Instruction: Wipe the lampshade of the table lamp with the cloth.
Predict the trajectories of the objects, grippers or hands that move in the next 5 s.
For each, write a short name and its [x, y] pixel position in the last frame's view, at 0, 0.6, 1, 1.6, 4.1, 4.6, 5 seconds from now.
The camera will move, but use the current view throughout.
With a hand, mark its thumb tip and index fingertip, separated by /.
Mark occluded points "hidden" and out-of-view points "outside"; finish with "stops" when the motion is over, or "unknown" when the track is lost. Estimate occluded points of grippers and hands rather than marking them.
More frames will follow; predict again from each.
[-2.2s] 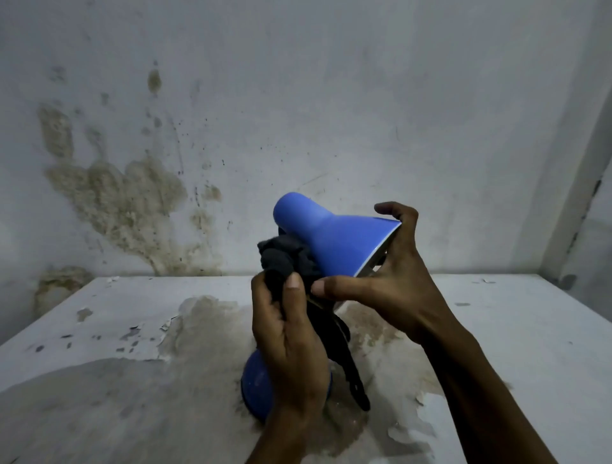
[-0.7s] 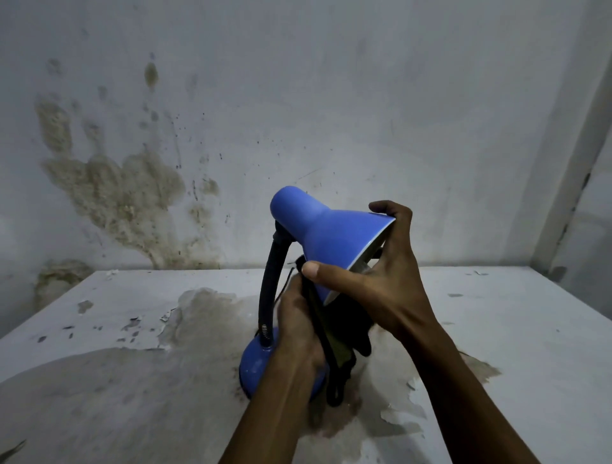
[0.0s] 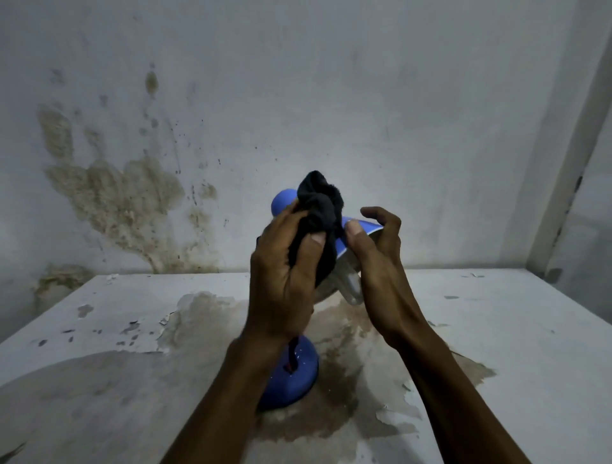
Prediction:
blue desk lamp: [338, 251] [332, 251] [313, 255] [310, 255] [248, 306] [195, 270] [227, 302]
dark cloth with green lining: [319, 215] [301, 244] [331, 324] [320, 343] hidden [159, 356] [160, 385]
left hand: [311, 224]/[326, 198] [296, 261]/[294, 235] [285, 294]/[297, 275] [267, 286]/[287, 281] unknown
right hand: [354, 222]/[357, 206] [361, 219]/[362, 195] [367, 223]/[371, 197] [351, 222]/[357, 194] [218, 265]/[312, 200] [109, 281]/[231, 235] [291, 294]/[292, 289]

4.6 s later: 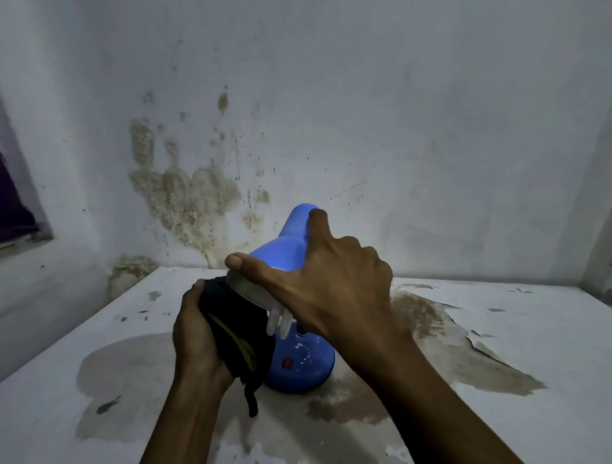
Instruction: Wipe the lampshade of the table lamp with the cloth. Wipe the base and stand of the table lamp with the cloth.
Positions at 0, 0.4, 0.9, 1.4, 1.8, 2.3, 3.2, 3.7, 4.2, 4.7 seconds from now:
blue desk lamp: [283, 256] [296, 289] [295, 290] [297, 271] [300, 264] [299, 267] [299, 267] [291, 258] [296, 265] [300, 269]
dark cloth with green lining: [239, 330] [242, 353] [255, 355] [250, 305] [239, 291] [275, 345] [353, 294] [301, 272] [295, 304] [314, 333]
left hand: [206, 273]/[244, 262] [256, 301]/[243, 283] [258, 284]/[261, 278] [258, 248]/[259, 251] [259, 235]/[258, 241] [271, 316]/[285, 313] [323, 362]/[267, 308] [326, 366]/[289, 325] [323, 375]/[289, 332] [320, 388]/[284, 329]
right hand: [232, 258]/[309, 231] [349, 288]/[348, 284] [276, 362]/[313, 339] [274, 365]/[309, 339] [274, 365]/[310, 336] [321, 319]/[317, 334] [360, 274]/[361, 265] [300, 262]/[310, 231] [303, 325]/[287, 302] [319, 327]/[317, 313]

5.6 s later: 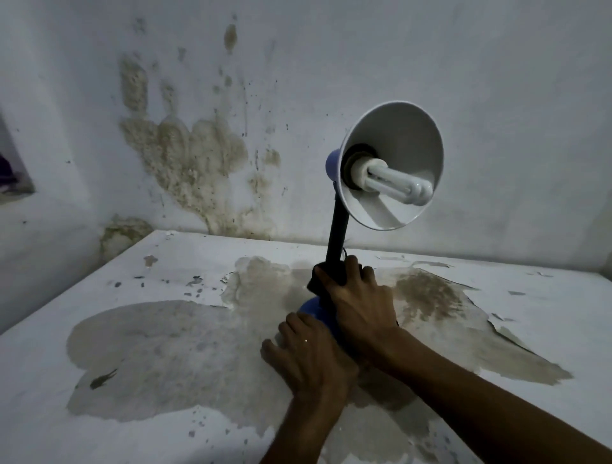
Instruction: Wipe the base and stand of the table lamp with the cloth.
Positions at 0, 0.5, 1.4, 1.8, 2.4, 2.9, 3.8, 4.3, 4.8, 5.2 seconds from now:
blue desk lamp: [339, 225] [338, 231] [338, 230] [337, 231] [337, 230] [337, 231] [327, 241] [328, 242] [329, 238] [329, 237]
dark cloth with green lining: [325, 280] [353, 320] [366, 295] [326, 295] [341, 291] [342, 294] [341, 310] [340, 314] [338, 330] [340, 334]
left hand: [346, 360]/[309, 339] [373, 354]/[310, 336] [377, 347]/[303, 322] [358, 350]/[308, 330] [382, 349]/[308, 327] [379, 348]/[306, 323] [322, 376]/[296, 297] [328, 376]/[296, 298] stops
right hand: [324, 304]/[323, 279] [357, 302]/[339, 298] [365, 302]/[352, 283] [328, 314]/[321, 287] [337, 305]/[330, 281] [336, 310]/[333, 284] [334, 299]/[324, 294] [336, 333]/[323, 308] [338, 336]/[321, 320] [349, 344]/[321, 323]

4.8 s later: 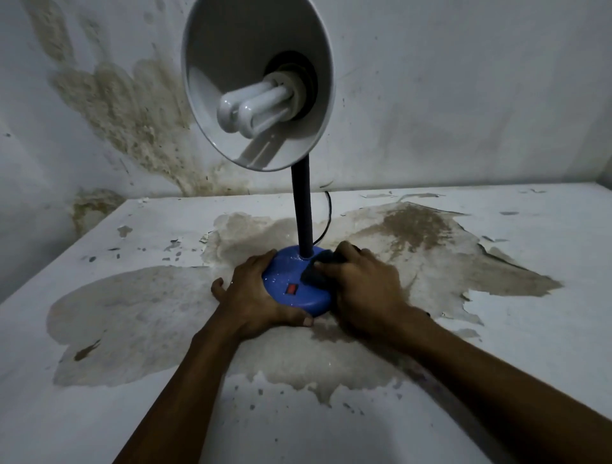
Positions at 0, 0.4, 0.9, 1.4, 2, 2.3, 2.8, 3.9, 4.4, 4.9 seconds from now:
blue desk lamp: [301, 177] [300, 176] [300, 174] [301, 176] [305, 177] [306, 178] [311, 178] stops
dark cloth with green lining: [321, 272] [322, 275] [323, 300] [321, 288] [327, 256] [312, 289] [324, 291] [305, 332] [311, 308] [255, 280]
left hand: [316, 317]/[276, 249] [316, 316]/[276, 249] [317, 315]/[278, 250] [319, 315]/[277, 251] [308, 323]/[265, 246] [309, 318]/[263, 242] [326, 314]/[267, 244] [311, 310]/[265, 245] [317, 283]/[324, 270] [265, 271]/[263, 243]
right hand: [322, 278]/[303, 264] [332, 284]/[302, 267] [338, 310]/[307, 285] [328, 293]/[315, 276] [337, 256]/[327, 246] [310, 296]/[308, 275] [322, 298]/[313, 286] [311, 328]/[306, 328] [311, 272]/[309, 258] [314, 259]/[326, 248]

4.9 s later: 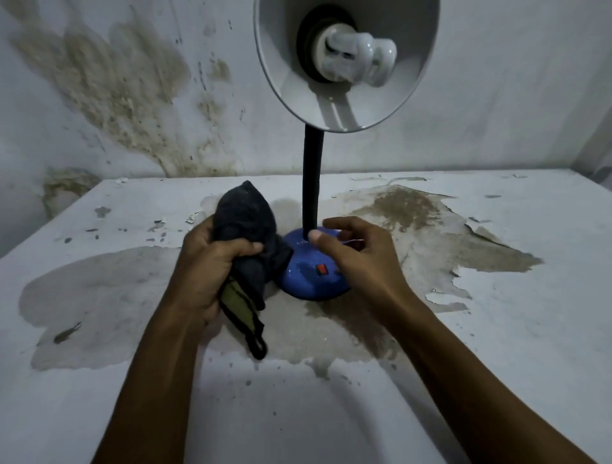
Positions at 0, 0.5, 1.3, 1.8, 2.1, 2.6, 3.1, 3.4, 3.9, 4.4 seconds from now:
dark cloth with green lining: [249, 256] [261, 268] [334, 237] [260, 251] [263, 287] [256, 281] [257, 263] [269, 303] [275, 301] [281, 314]
left hand: [260, 246]/[257, 218] [288, 233]/[297, 217] [330, 239]/[341, 216] [260, 238]/[265, 223] [280, 242]/[302, 215] [269, 244]/[288, 222] [261, 231]/[270, 207] [278, 288]/[307, 289] [276, 271]/[287, 248] [308, 266]/[326, 243]
right hand: [310, 234]/[321, 225] [296, 298]/[335, 225] [299, 292]/[332, 224] [300, 297]/[335, 226] [299, 295]/[335, 226] [300, 296]/[336, 225] [301, 299]/[336, 226] [302, 293]/[335, 225] [299, 297]/[333, 228] [305, 292]/[337, 225]

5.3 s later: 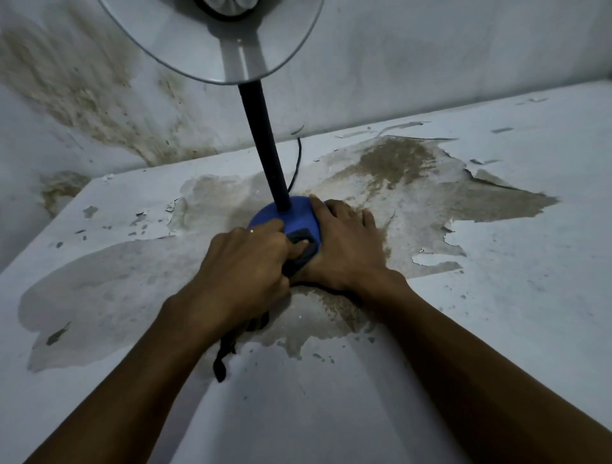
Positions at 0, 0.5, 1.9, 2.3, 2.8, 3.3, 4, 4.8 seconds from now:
dark cloth with green lining: [295, 263] [273, 260] [268, 258] [291, 246] [296, 247] [271, 239] [288, 266] [227, 292]
left hand: [295, 257]/[317, 236] [266, 250]/[300, 236] [278, 242]/[302, 226] [284, 240]/[289, 225] [289, 241]/[315, 227] [270, 233]/[306, 214] [277, 260]/[286, 243] [230, 263]/[233, 255]
right hand: [278, 267]/[312, 191] [274, 266]/[312, 191] [274, 269]/[312, 189] [273, 272]/[313, 190] [274, 269]/[312, 190] [274, 271]/[311, 191] [276, 270]/[312, 192] [277, 279]/[312, 194]

